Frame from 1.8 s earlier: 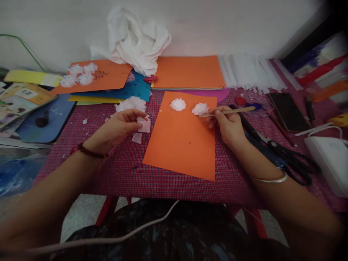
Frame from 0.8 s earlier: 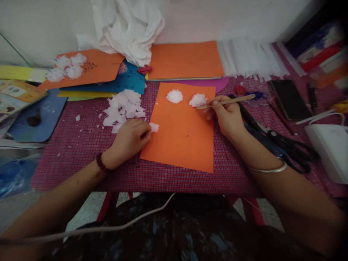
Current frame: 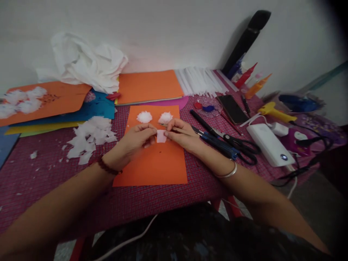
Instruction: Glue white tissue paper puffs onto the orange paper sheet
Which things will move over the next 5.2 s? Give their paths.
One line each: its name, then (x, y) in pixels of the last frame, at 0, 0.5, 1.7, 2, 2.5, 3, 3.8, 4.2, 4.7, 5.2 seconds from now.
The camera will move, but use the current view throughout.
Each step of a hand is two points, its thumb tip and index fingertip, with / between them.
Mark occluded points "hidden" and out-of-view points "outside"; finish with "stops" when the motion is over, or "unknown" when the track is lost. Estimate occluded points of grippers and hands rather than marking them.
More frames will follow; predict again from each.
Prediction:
thin wooden stick tool: (173, 130) (188, 115) (193, 112) (187, 115) (176, 124) (185, 118) (185, 118) (184, 117) (187, 116) (180, 122)
small white tissue square: (161, 136) (157, 107) (168, 120) (169, 119) hidden hidden hidden hidden hidden hidden
small white tissue square: (129, 151) (129, 151) (129, 151) (129, 151) (129, 151) (129, 151) (140, 133) (161, 118) (165, 120) hidden
left hand: (158, 133)/(154, 138) (156, 105)/(152, 107) (163, 121)/(164, 122) (163, 119)/(164, 120) (163, 130)/(164, 129) (139, 127)/(138, 131) (139, 134)/(132, 136) (159, 118)/(159, 120) (164, 119)/(163, 121) (156, 117)/(160, 116)
right hand: (161, 134)/(168, 132) (182, 108)/(179, 120) (184, 106)/(182, 113) (175, 114)/(175, 118) (173, 122)/(167, 123) (174, 115)/(175, 122) (175, 117)/(174, 120) (174, 114)/(172, 116) (178, 112)/(177, 117) (174, 122)/(169, 123)

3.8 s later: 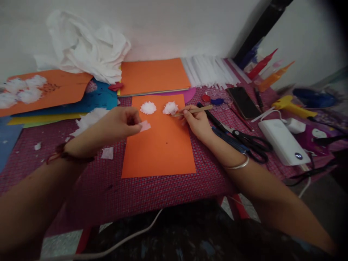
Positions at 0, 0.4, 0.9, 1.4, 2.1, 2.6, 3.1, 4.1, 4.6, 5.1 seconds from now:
thin wooden stick tool: (192, 111) (191, 110) (194, 109) (186, 116) (198, 107) (189, 112) stops
small white tissue square: (145, 126) (167, 110) (170, 113) hidden hidden hidden hidden hidden hidden hidden
small white tissue square: (108, 153) hidden hidden hidden hidden (107, 155) (107, 145) (158, 109) (154, 109) (163, 115)
left hand: (143, 127)/(136, 129) (163, 111)/(163, 113) (168, 112)/(168, 114) (161, 109)/(165, 108) (161, 109)/(167, 106) (105, 156)/(110, 154) (105, 147)/(106, 149) (157, 112)/(156, 118) (160, 114)/(154, 111) (158, 113)/(165, 115)
right hand: (181, 109)/(180, 113) (181, 106)/(178, 109) (185, 105)/(183, 110) (180, 115)/(174, 117) (190, 101)/(188, 108) (178, 112)/(179, 117) (178, 112)/(180, 117) (181, 107)/(181, 111) stops

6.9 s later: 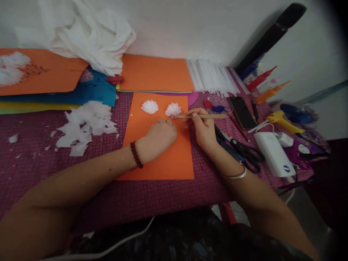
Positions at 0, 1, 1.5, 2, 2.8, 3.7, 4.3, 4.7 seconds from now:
thin wooden stick tool: (200, 116) (196, 118) (198, 117) (188, 117) (191, 118) (181, 127) (197, 118) (197, 118)
small white tissue square: hidden (78, 148) (97, 114) (166, 96) (170, 117) hidden hidden hidden
left hand: (165, 131)/(166, 133) (79, 157)/(77, 163) (104, 119)/(93, 123) (164, 101)/(164, 102) (166, 113)/(168, 114) (165, 118)/(169, 112) (89, 131)/(90, 133) (85, 149)/(81, 154)
right hand: (191, 113)/(187, 116) (185, 118)/(184, 121) (188, 114)/(188, 118) (180, 116)/(176, 116) (183, 115)/(180, 117) (177, 128)/(171, 128) (188, 116)/(186, 119) (188, 117)/(186, 119)

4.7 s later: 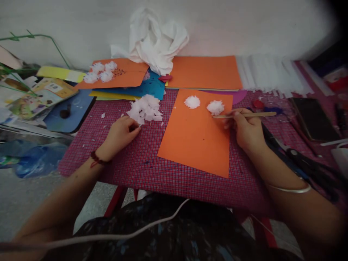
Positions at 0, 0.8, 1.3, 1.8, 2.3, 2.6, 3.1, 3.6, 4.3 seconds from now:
thin wooden stick tool: (245, 115) (243, 118) (233, 124) (233, 122) (232, 121) (235, 120) (232, 121) (249, 109) (247, 111)
small white tissue square: (138, 125) (154, 123) (218, 126) (218, 123) (219, 124) (222, 121) (217, 123) (203, 102) (203, 116)
left hand: (139, 128)/(136, 132) (155, 127)/(151, 131) (216, 131)/(209, 131) (212, 125)/(214, 118) (213, 127)/(213, 130) (222, 125)/(216, 128) (214, 124)/(211, 119) (200, 105)/(199, 106) (203, 115)/(200, 120)
right hand: (232, 113)/(230, 115) (229, 114)/(221, 117) (214, 126)/(221, 126) (219, 124)/(223, 121) (219, 123)/(225, 122) (222, 123)/(227, 121) (220, 125)/(224, 122) (256, 99)/(234, 112) (241, 103)/(230, 110)

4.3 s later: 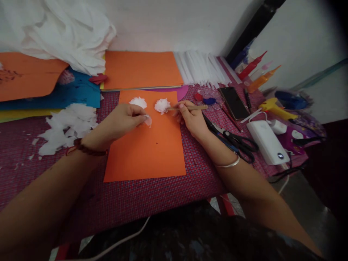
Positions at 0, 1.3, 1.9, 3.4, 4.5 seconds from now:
thin wooden stick tool: (187, 108) (185, 112) (198, 106) (183, 114) (171, 122)
small white tissue square: (148, 120) (162, 113) hidden hidden hidden
left hand: (149, 119)/(149, 124) (154, 113)/(153, 113) (155, 114)/(154, 114) (61, 129)/(65, 133) (159, 127)/(157, 134)
right hand: (179, 101)/(175, 108) (177, 106)/(175, 112) (192, 97)/(187, 107) (174, 111)/(173, 114) (158, 129)/(163, 125)

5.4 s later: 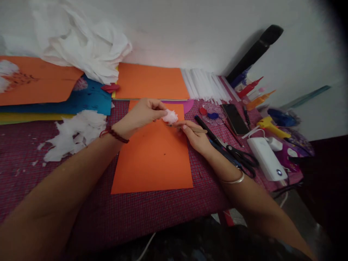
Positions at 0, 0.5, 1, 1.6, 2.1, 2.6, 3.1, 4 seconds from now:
thin wooden stick tool: (189, 128) (189, 125) (191, 127) (185, 131) (177, 134) (173, 135) (188, 131) (176, 139)
small white tissue square: (168, 116) (166, 125) hidden hidden hidden hidden hidden hidden
left hand: (168, 112)/(166, 114) (164, 125)/(164, 127) (164, 121)/(165, 119) (160, 122)/(165, 120) (158, 121)/(165, 120) (159, 121)/(165, 120) (161, 123)/(164, 127) (162, 137)/(165, 140)
right hand: (182, 124)/(175, 127) (182, 120)/(177, 123) (184, 123)/(181, 127) (179, 130)/(174, 131) (177, 137)/(170, 135) (176, 140)/(170, 141) (184, 129)/(179, 133) (176, 139)/(171, 137)

